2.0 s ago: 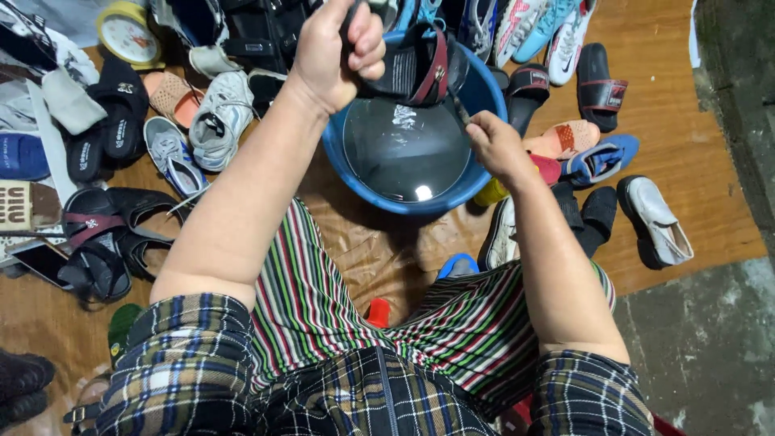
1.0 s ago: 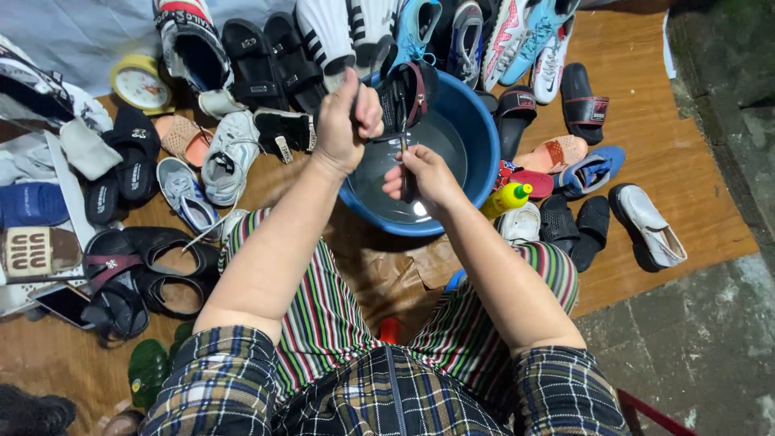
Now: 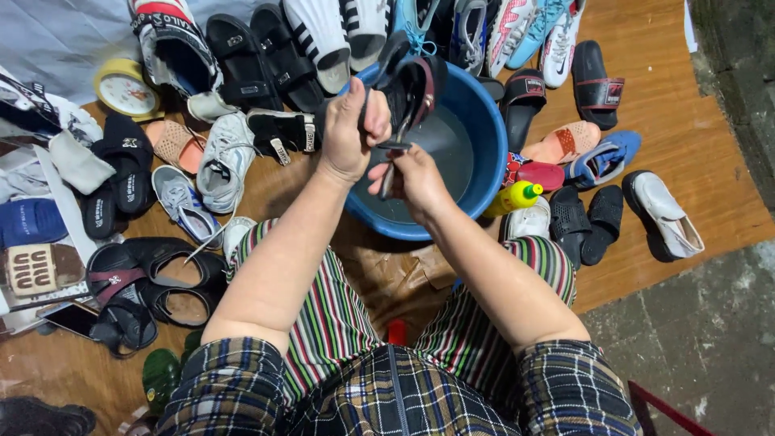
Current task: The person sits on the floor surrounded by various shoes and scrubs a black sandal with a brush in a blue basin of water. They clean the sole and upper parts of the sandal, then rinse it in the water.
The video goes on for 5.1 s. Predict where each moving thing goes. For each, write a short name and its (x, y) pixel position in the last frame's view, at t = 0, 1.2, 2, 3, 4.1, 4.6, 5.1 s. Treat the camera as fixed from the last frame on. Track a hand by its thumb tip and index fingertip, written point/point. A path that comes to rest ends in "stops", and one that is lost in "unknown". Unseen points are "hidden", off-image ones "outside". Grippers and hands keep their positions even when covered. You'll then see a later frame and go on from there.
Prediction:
black sandal with maroon strap: (394, 97) (367, 102) (368, 103) (387, 116) (381, 102) stops
dark toothbrush: (395, 155) (441, 195) (473, 119) (449, 121) (485, 102) (465, 121) (486, 97)
left hand: (353, 79)/(365, 126) (296, 55)/(325, 101) (285, 38)/(316, 88) (283, 41)/(316, 94) (250, 44)/(296, 93) (255, 50)/(301, 96) (261, 48)/(303, 94)
right hand: (397, 149)/(387, 152) (454, 204)/(456, 209) (509, 133)/(500, 121) (478, 126)/(466, 121) (524, 118)/(515, 110) (501, 126)/(487, 120) (516, 108)/(505, 104)

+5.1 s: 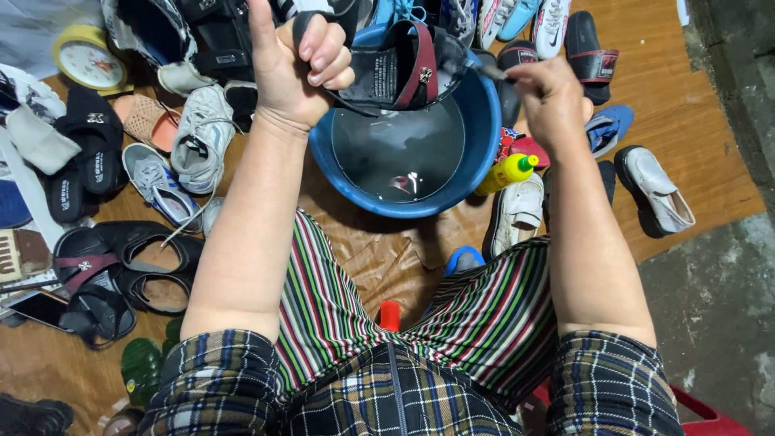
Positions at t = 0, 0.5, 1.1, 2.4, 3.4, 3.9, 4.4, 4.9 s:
black sandal with maroon strap: (387, 69) (383, 63) (384, 61) (396, 72) (397, 82) (385, 60) (370, 54) (356, 41)
dark toothbrush: (490, 71) (470, 96) (491, 69) (466, 71) (464, 78) (467, 80) (468, 85) (455, 105)
left hand: (250, 4)/(298, 60) outside/(286, 55) (247, 3)/(296, 58) (267, 10)/(312, 63) (283, 12)/(323, 68) (256, 3)/(300, 54) outside/(285, 50) outside/(261, 45)
right hand: (522, 83)/(511, 78) (499, 107)/(489, 101) (523, 88)/(513, 81) (489, 93)/(481, 79) (486, 100)/(477, 88) (489, 102)/(479, 92) (491, 106)/(482, 96) (477, 127)/(468, 120)

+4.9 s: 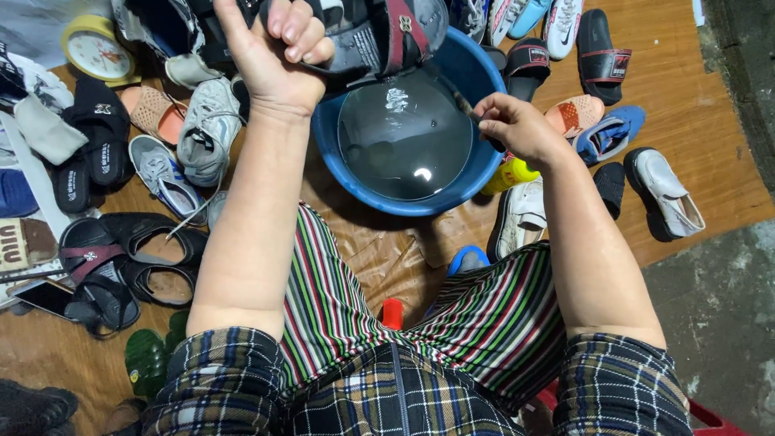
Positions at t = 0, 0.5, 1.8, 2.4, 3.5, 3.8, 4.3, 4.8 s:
black sandal with maroon strap: (363, 36) (363, 35) (369, 39) (377, 43) (383, 57) (379, 58) (366, 52) (363, 47)
dark toothbrush: (461, 103) (442, 104) (429, 97) (424, 119) (434, 111) (440, 103) (463, 76) (458, 82)
left hand: outside/(267, 40) outside/(263, 40) outside/(278, 44) outside/(288, 47) (276, 4)/(316, 65) (305, 18)/(336, 79) (365, 41)/(360, 91) (411, 71)/(383, 88)
right hand: (483, 126)/(474, 118) (454, 130)/(450, 121) (436, 135)/(431, 117) (426, 141)/(422, 123) (442, 129)/(433, 111) (449, 124)/(438, 106) (486, 101)/(472, 94) (478, 105)/(468, 105)

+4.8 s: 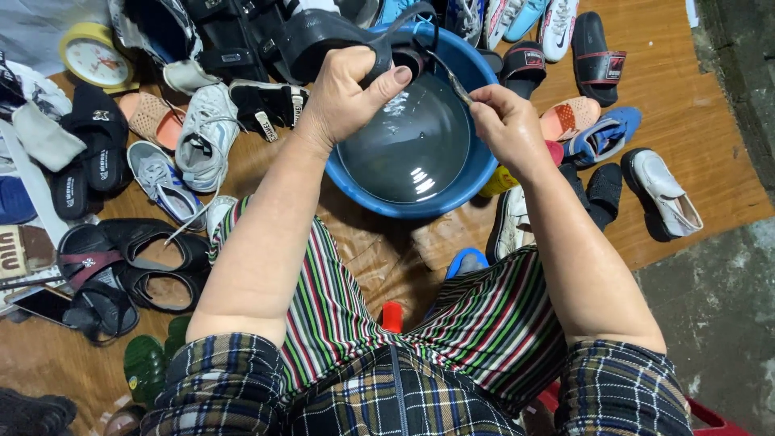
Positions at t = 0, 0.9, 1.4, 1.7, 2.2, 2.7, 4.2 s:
black sandal with maroon strap: (361, 48) (364, 49) (385, 71) (370, 59) (372, 59) (366, 67) (395, 118)
dark toothbrush: (457, 84) (468, 82) (447, 106) (417, 120) (419, 119) (394, 142) (430, 80)
left hand: (410, 73)/(381, 90) (404, 69)/(386, 91) (311, 18)/(333, 74) (294, 20)/(317, 71) (265, 20)/(302, 65) (256, 23)/(300, 58) (375, 47)/(399, 73)
right hand: (476, 106)/(466, 106) (486, 98)/(475, 101) (449, 123)/(448, 123) (427, 146)/(425, 143) (418, 151)/(424, 149) (392, 172)/(397, 168) (418, 121)/(424, 115)

